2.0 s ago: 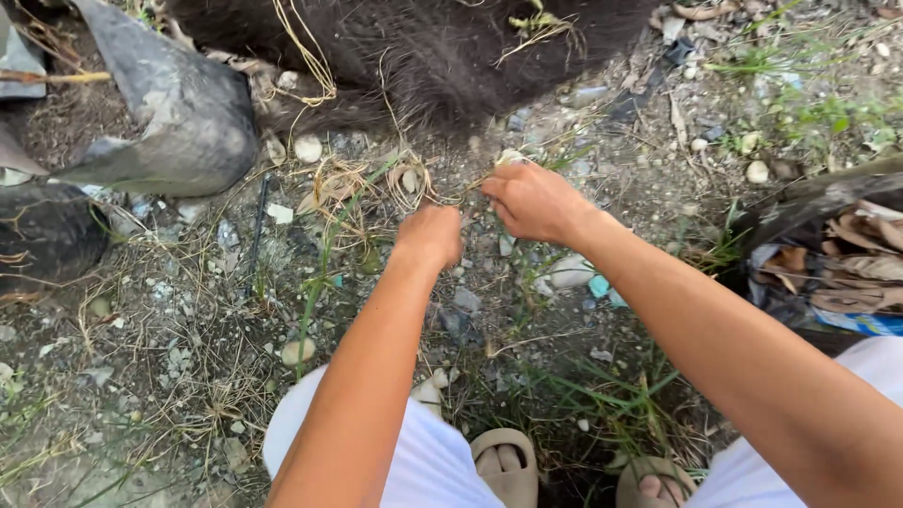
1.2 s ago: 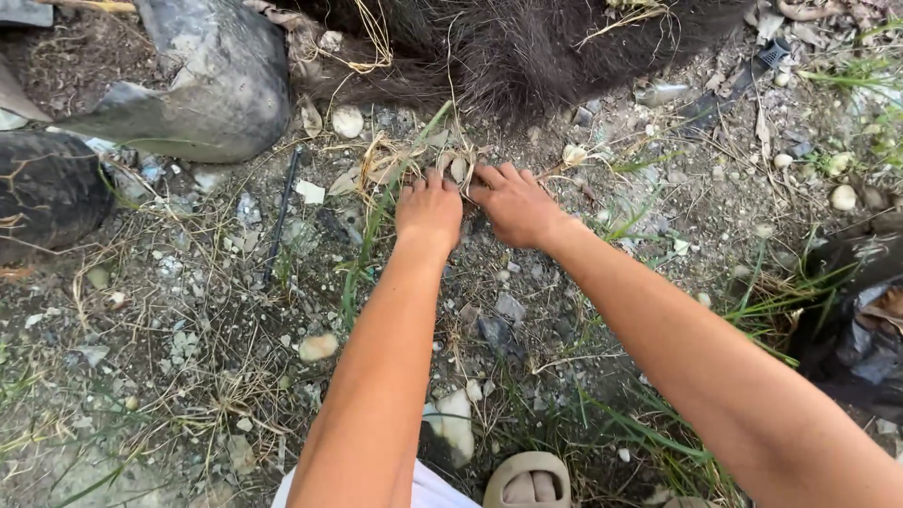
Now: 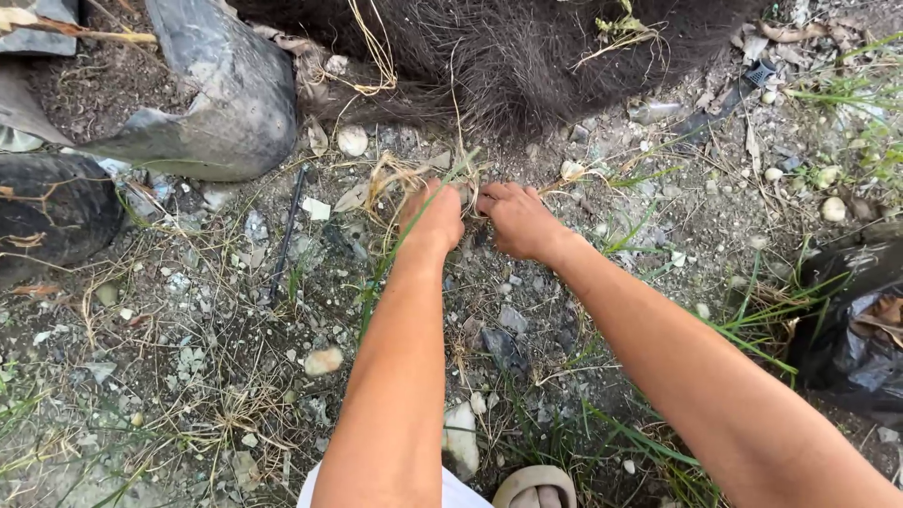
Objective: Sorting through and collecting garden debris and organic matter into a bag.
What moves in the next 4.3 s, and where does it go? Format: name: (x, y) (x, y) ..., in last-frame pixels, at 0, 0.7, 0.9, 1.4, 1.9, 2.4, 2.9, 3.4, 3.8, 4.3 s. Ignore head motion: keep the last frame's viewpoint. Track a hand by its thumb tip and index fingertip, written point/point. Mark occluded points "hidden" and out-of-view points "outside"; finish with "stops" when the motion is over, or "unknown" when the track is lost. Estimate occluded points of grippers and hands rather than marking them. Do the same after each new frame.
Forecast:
pale curled dry leaf: (464, 192) (471, 194) (473, 194) (479, 195) (482, 202) (500, 221) (513, 221) (478, 226) stops
reddish brown dry leaf: hidden hidden hidden hidden (520, 223) (531, 235) (530, 230) (526, 248) stops
dry straw tangle with green blade: (392, 189) (392, 189) (392, 189) (392, 189) (392, 189) (392, 189) (392, 189) (392, 189) (302, 244) (370, 212)
left hand: (446, 226)/(449, 208) (460, 220)/(445, 177) (467, 219)/(441, 175) (462, 218)/(452, 169) (464, 215)/(455, 165) (495, 233)/(487, 197) (509, 232)/(508, 200) (472, 220)/(467, 197) (341, 196)/(328, 191) (301, 272)/(273, 256)
right hand: (505, 231)/(477, 208) (512, 238)/(483, 209) (513, 244)/(483, 213) (513, 244)/(495, 218) (552, 237)/(539, 234) (554, 235)/(545, 241) (540, 221)/(537, 209) (557, 210)/(544, 190) (463, 186)/(463, 161) (459, 209)/(453, 182)

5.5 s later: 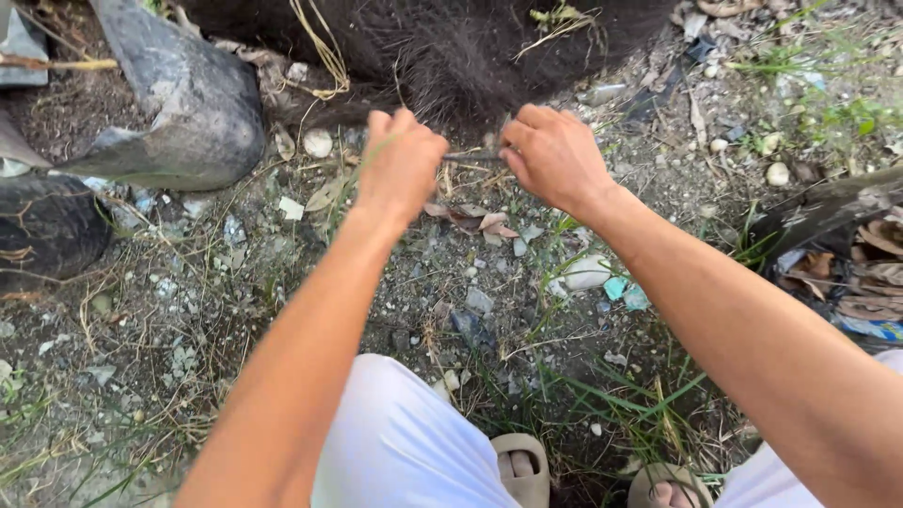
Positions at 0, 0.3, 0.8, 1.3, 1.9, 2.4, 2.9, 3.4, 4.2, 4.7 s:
thin black stick: (470, 155) (508, 173) (520, 188) (506, 203) (544, 198) stops
teal plastic scraps: (625, 292) (625, 292) (625, 292) (625, 292) (625, 292) (620, 288) (619, 291) (617, 292) (635, 254) (649, 223)
left hand: (425, 164)/(436, 157) (473, 181)/(480, 179) (483, 196)/(481, 188) (483, 258)/(491, 260) (484, 238)/(491, 238) (498, 226)/(496, 218) (489, 216)/(491, 216) (500, 222)/(496, 217) (519, 224)/(514, 213) (599, 222)/(594, 190)
right hand: (506, 153)/(512, 144) (537, 175)/(539, 169) (546, 185)/(548, 171) (564, 216)/(560, 215) (596, 224)/(595, 228) (621, 267)/(617, 259) (617, 276)/(620, 266) (618, 270)/(622, 268) (617, 246)/(625, 231) (649, 213)/(637, 199)

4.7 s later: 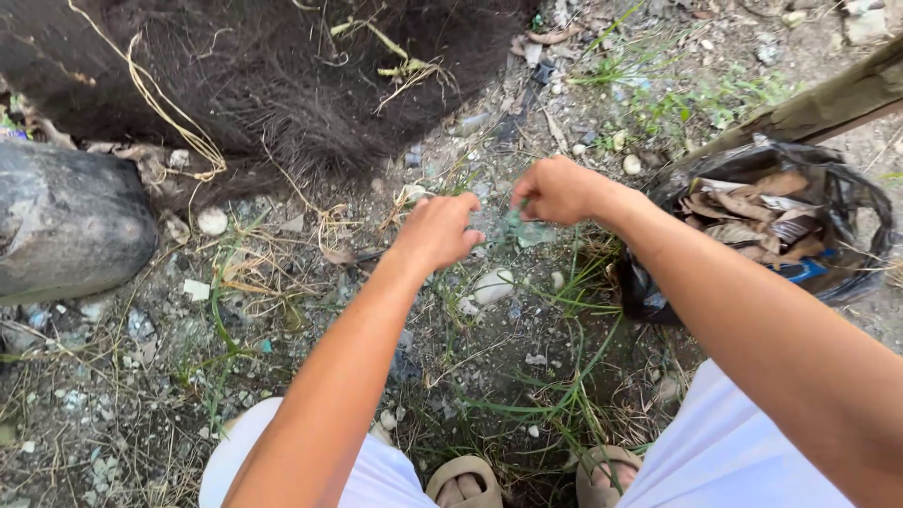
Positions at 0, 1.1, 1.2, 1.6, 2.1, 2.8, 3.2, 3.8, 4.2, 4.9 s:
thin black stick: (370, 257) (370, 257) (370, 257) (370, 257) (385, 249) (406, 239) (411, 224) (416, 225) (411, 217) (403, 212)
teal plastic scraps: (528, 229) (731, 241) (707, 225) stops
left hand: (482, 238)/(473, 209) (607, 256)/(601, 232) (605, 258)/(600, 234) (530, 250)/(529, 228) (377, 238)/(381, 234) (384, 259)/(389, 244) (381, 234)/(399, 219) (394, 231)/(399, 232) (390, 231)/(394, 225) (381, 222)/(378, 218)
right hand: (525, 220)/(513, 209) (717, 219)/(707, 223) (744, 208)/(720, 216) (673, 212)/(664, 217) (449, 219)/(448, 221) (437, 257)/(428, 254) (450, 230)/(432, 232) (436, 218)/(430, 217) (421, 217)/(428, 214) (430, 209)/(431, 207)

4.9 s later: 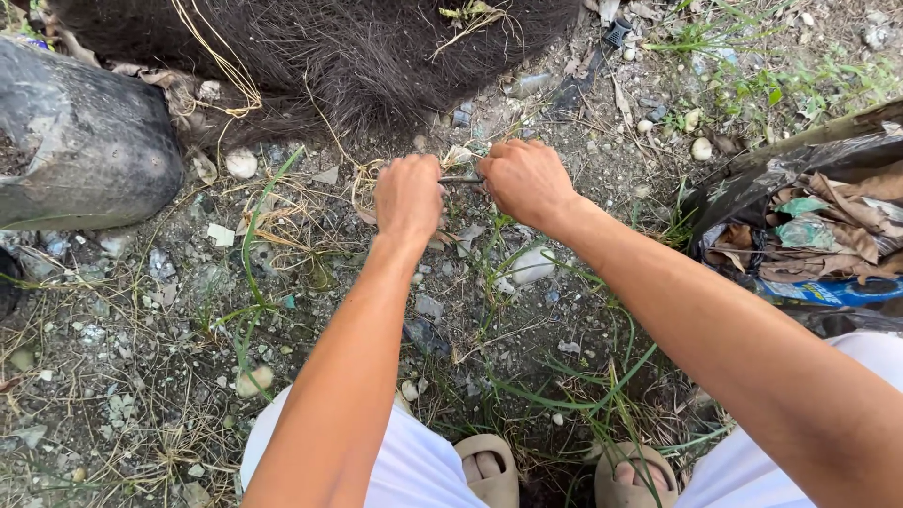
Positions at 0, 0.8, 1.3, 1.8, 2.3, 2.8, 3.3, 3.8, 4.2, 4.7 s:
thin black stick: (460, 179) (478, 198) stops
pale curled dry leaf: hidden (437, 220) (440, 219) (462, 195) (560, 182) (657, 202) (744, 224) (813, 235) (816, 239) (854, 253)
reddish brown dry leaf: hidden hidden (452, 238) (486, 209) (600, 214) (695, 211) (800, 223) (858, 206) hidden hidden
left hand: (436, 187)/(433, 182) (414, 237)/(416, 236) (412, 242)/(418, 242) (440, 228)/(448, 230) (531, 210)/(541, 196) (629, 223)/(649, 189) (704, 237)/(737, 205) (768, 249)/(802, 216) (779, 252)/(812, 220) (793, 278)/(821, 224)
right hand: (493, 179)/(493, 177) (466, 265)/(457, 255) (480, 253)/(462, 247) (515, 206)/(507, 200) (624, 198)/(606, 196) (738, 200)/(718, 196) (845, 214)/(831, 214) outside/(879, 193) (830, 261)/(811, 232) (889, 262)/(876, 251)

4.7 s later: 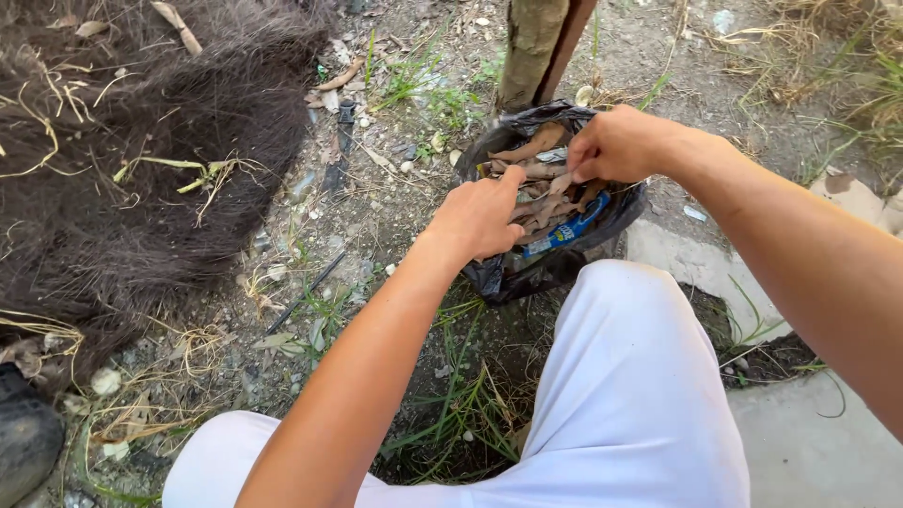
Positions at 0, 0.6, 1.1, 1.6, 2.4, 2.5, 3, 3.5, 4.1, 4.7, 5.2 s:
thin black stick: (306, 292) (306, 292) (306, 292) (306, 292) (267, 313) (280, 303) (269, 321) (286, 301) (328, 282) (469, 222) (529, 187)
pale curled dry leaf: (560, 183) (519, 164) (519, 164) (519, 164) hidden hidden hidden hidden hidden hidden hidden
black plastic bag of leaves: (547, 202) (547, 202) (547, 202) (547, 202) (547, 202) (547, 202) (547, 202) (547, 202) (547, 202) (547, 202) (588, 200)
left hand: (518, 232)/(510, 185) (491, 216)/(488, 184) (425, 227)/(427, 212) (319, 347)/(314, 332) (270, 389)/(272, 376) (268, 398)/(273, 389) (251, 386)/(256, 374) (264, 317)/(274, 313) (300, 295)/(307, 286) (435, 239)/(434, 237) (498, 243)/(506, 209)
right hand: (582, 178)/(575, 173) (562, 155)/(563, 160) (459, 197)/(487, 187) (346, 279)/(365, 267) (290, 307)/(288, 303) (314, 297)/(316, 297) (307, 308)/(307, 307) (301, 284)/(298, 291) (354, 275)/(338, 273) (513, 199)/(499, 200) (569, 176)/(550, 175)

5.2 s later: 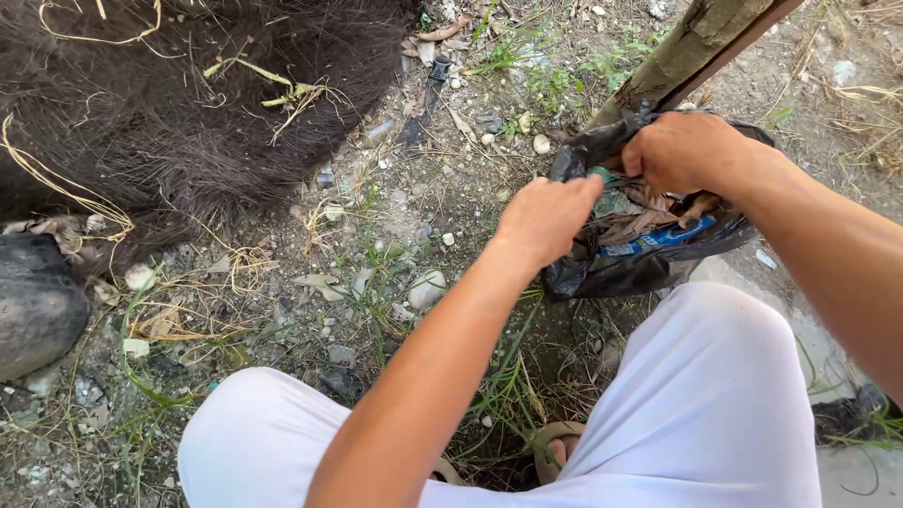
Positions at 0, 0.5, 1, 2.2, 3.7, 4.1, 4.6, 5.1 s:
thin black stick: (615, 176) (617, 187) (601, 194) hidden (626, 180) stops
small dark debris piece: hidden hidden hidden hidden (269, 315) (269, 315) (305, 278) (358, 255)
left hand: (569, 225)/(587, 193) (546, 222)/(561, 202) (556, 235)/(567, 217) (438, 278)/(438, 277) (288, 349)/(298, 341) (283, 356)/(291, 345) (283, 294)/(280, 279) (373, 275)/(361, 260)
right hand: (656, 176)/(634, 171) (672, 176)/(657, 166) (643, 179)/(645, 177) (501, 238)/(496, 250) (321, 315)/(313, 313) (321, 320)/(319, 311) (325, 301)/(314, 282) (374, 256)/(366, 250)

